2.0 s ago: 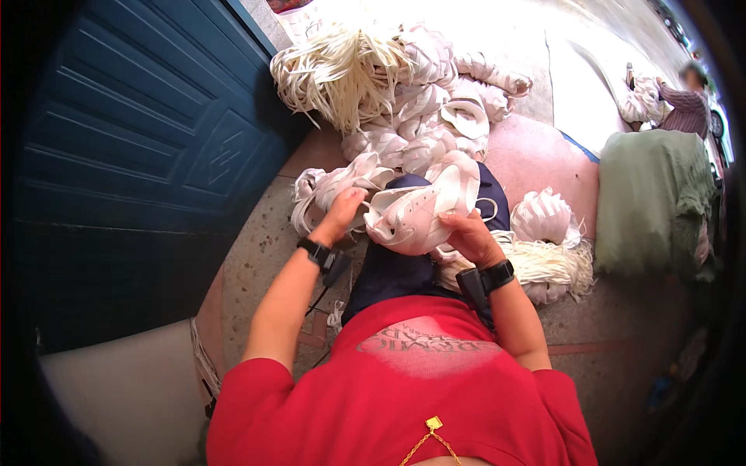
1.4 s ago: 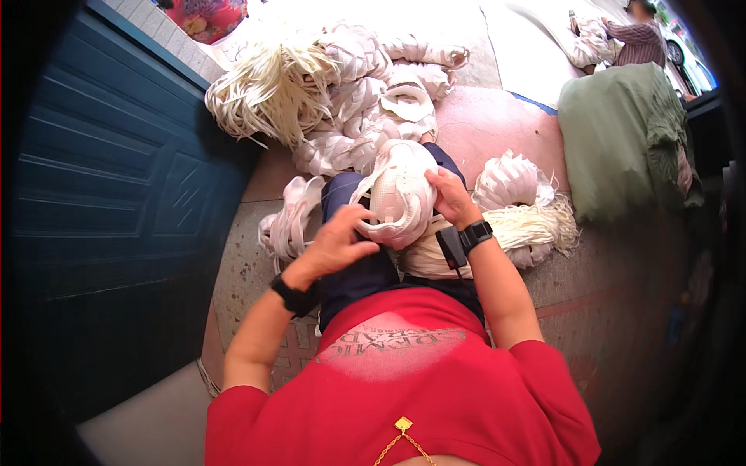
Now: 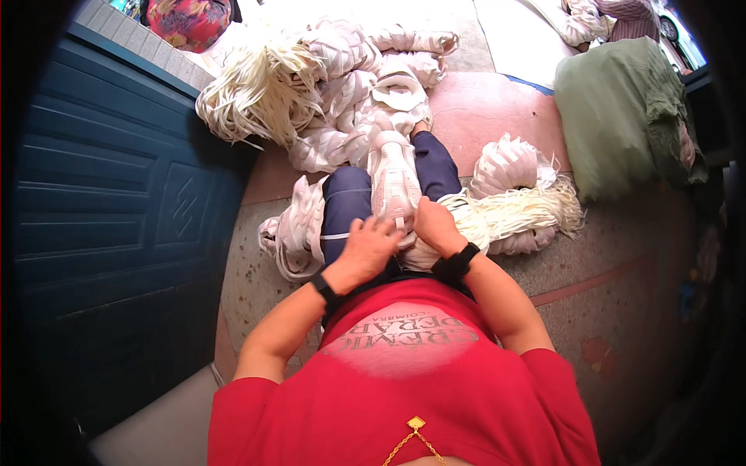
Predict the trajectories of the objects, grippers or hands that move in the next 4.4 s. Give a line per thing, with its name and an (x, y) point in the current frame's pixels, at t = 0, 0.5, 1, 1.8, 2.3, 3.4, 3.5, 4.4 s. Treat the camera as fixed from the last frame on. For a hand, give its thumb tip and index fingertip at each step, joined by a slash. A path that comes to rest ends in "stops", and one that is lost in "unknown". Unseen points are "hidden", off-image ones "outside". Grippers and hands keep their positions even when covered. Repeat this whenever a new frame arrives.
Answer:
stack of pale pink shoe uppers: (301, 225) (302, 212) (303, 169) (292, 186) stops
flat white shoelace: hidden hidden hidden hidden hidden (419, 187) (409, 192) (397, 171)
left hand: (389, 250)/(394, 239) (293, 228)/(292, 228) (283, 141)/(281, 137) (260, 167)/(251, 153) (324, 168)/(324, 154) (401, 187)/(394, 190) (405, 193)/(399, 194) (393, 171)/(388, 170)
right hand: (415, 216)/(424, 211) (382, 197)/(381, 187) (404, 132)/(408, 137) (437, 182)/(433, 181) (432, 206)/(433, 205) (453, 176)/(447, 173) (430, 184)/(425, 183) (407, 173)/(409, 176)

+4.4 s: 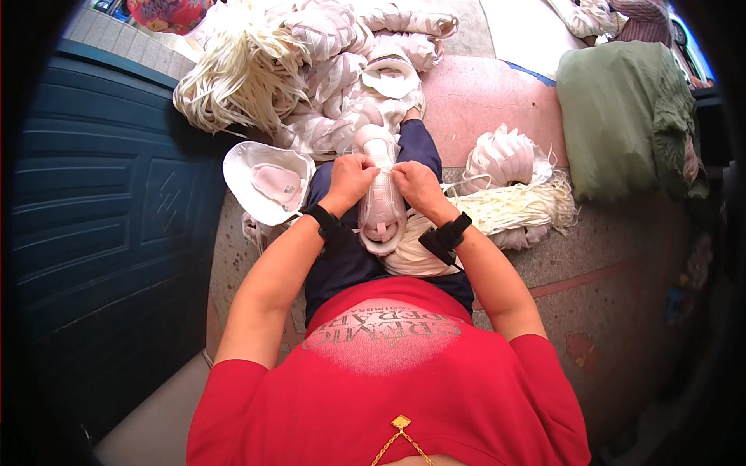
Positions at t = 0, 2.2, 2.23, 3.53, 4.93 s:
flat white shoelace: (384, 170) (372, 179) (372, 180) (378, 172) (377, 172)
left hand: (378, 170)/(373, 168) (84, 208)/(85, 206) (88, 192)/(88, 190) (357, 178)/(355, 178) (362, 186)/(359, 177)
right hand: (393, 173)/(396, 175) (662, 186)/(662, 177) (661, 185)/(661, 175) (398, 172)/(403, 173) (400, 181)/(398, 178)

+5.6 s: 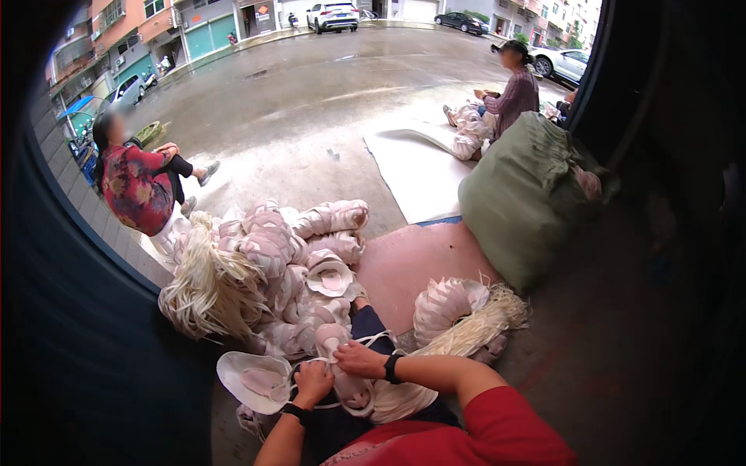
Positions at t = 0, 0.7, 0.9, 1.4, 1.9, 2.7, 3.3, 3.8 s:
flat white shoelace: (332, 359) (334, 357) (334, 359) (339, 360) (352, 345) (338, 356) (333, 361) (340, 357)
left hand: (330, 373)/(324, 369) (334, 369)/(332, 368) (332, 369)/(331, 368) (340, 379)/(338, 370) (356, 353)/(357, 352) (331, 354)/(334, 357) (332, 354)/(331, 354) (349, 349)/(351, 338)
right hand: (347, 367)/(346, 364) (341, 369)/(346, 365) (344, 367)/(345, 367) (357, 378)/(363, 375) (360, 337)/(352, 341) (348, 345)/(343, 348) (404, 287)/(390, 283) (482, 175)/(459, 159)

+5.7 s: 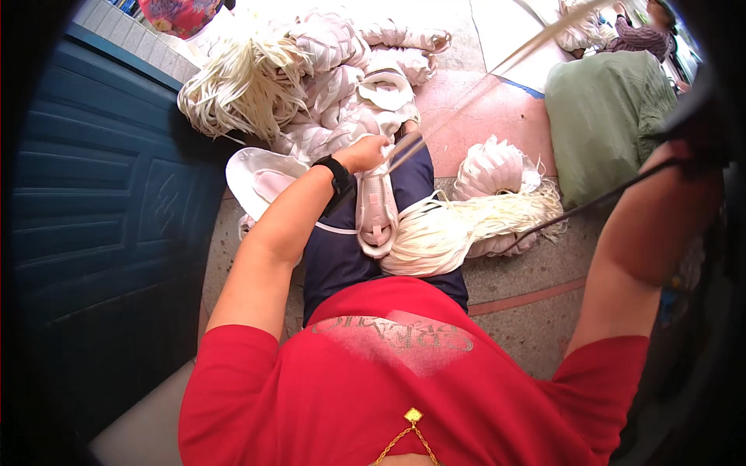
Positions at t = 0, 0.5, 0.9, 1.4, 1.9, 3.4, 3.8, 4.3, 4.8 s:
flat white shoelace: hidden (385, 173) (382, 173) (370, 179) (373, 178) (373, 179) (382, 179) (379, 171) (394, 181)
left hand: (385, 159)/(389, 147) (389, 161)/(394, 151) (267, 88)/(273, 103) (196, 161)/(194, 167) (353, 191)/(355, 196) (358, 198)/(352, 194) (375, 181)/(370, 175) (374, 167)/(370, 165) (372, 168)/(374, 165)

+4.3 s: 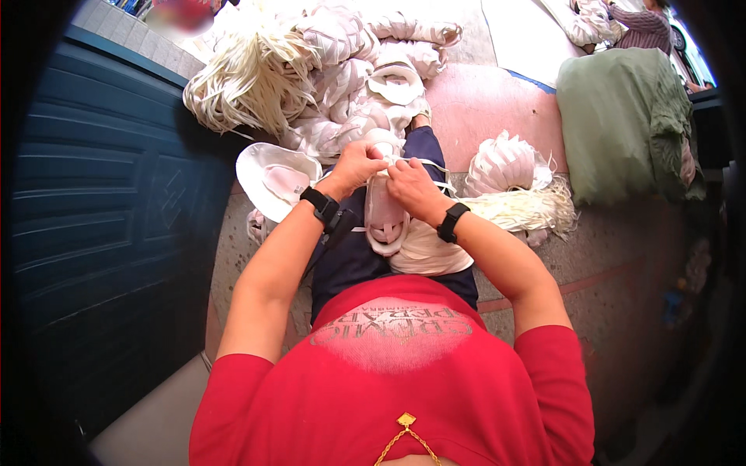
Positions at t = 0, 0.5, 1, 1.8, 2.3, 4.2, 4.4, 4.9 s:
flat white shoelace: (389, 167) (406, 180) (399, 181) (400, 184) (396, 185) (377, 180) (382, 182) (385, 181)
left hand: (384, 163)/(380, 161) (383, 164)/(385, 160) (376, 172)/(380, 161) (398, 178)/(390, 176) (384, 172)/(384, 166) (213, 130)/(213, 138) (164, 160)/(162, 170) (357, 191)/(358, 197)
right hand: (397, 187)/(398, 186) (703, 121)/(696, 110) (398, 193)/(404, 181) (396, 202)/(403, 202) (413, 217)/(421, 213) (670, 70)/(666, 71) (574, 126)/(567, 122) (412, 189)/(416, 194)

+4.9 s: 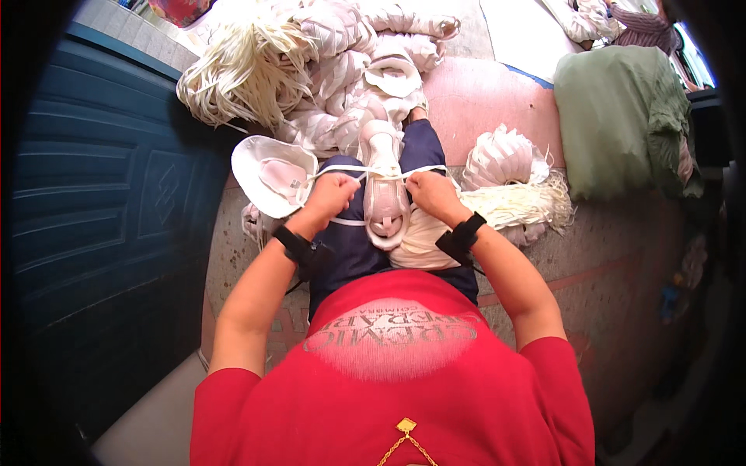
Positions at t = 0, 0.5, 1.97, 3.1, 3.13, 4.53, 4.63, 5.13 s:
left hand: (355, 184)/(356, 190) (360, 186)/(358, 188) (374, 196)/(372, 191) (373, 198)/(368, 200) (372, 198)/(367, 201) (382, 189)/(384, 196) (383, 190)/(384, 196) (374, 191)/(368, 194)
right hand: (412, 182)/(415, 187) (403, 188)/(403, 191) (404, 195)/(403, 188) (397, 191)/(399, 189) (396, 191)/(399, 189) (394, 194)/(390, 177) (392, 191)/(389, 174) (387, 187)/(387, 176)

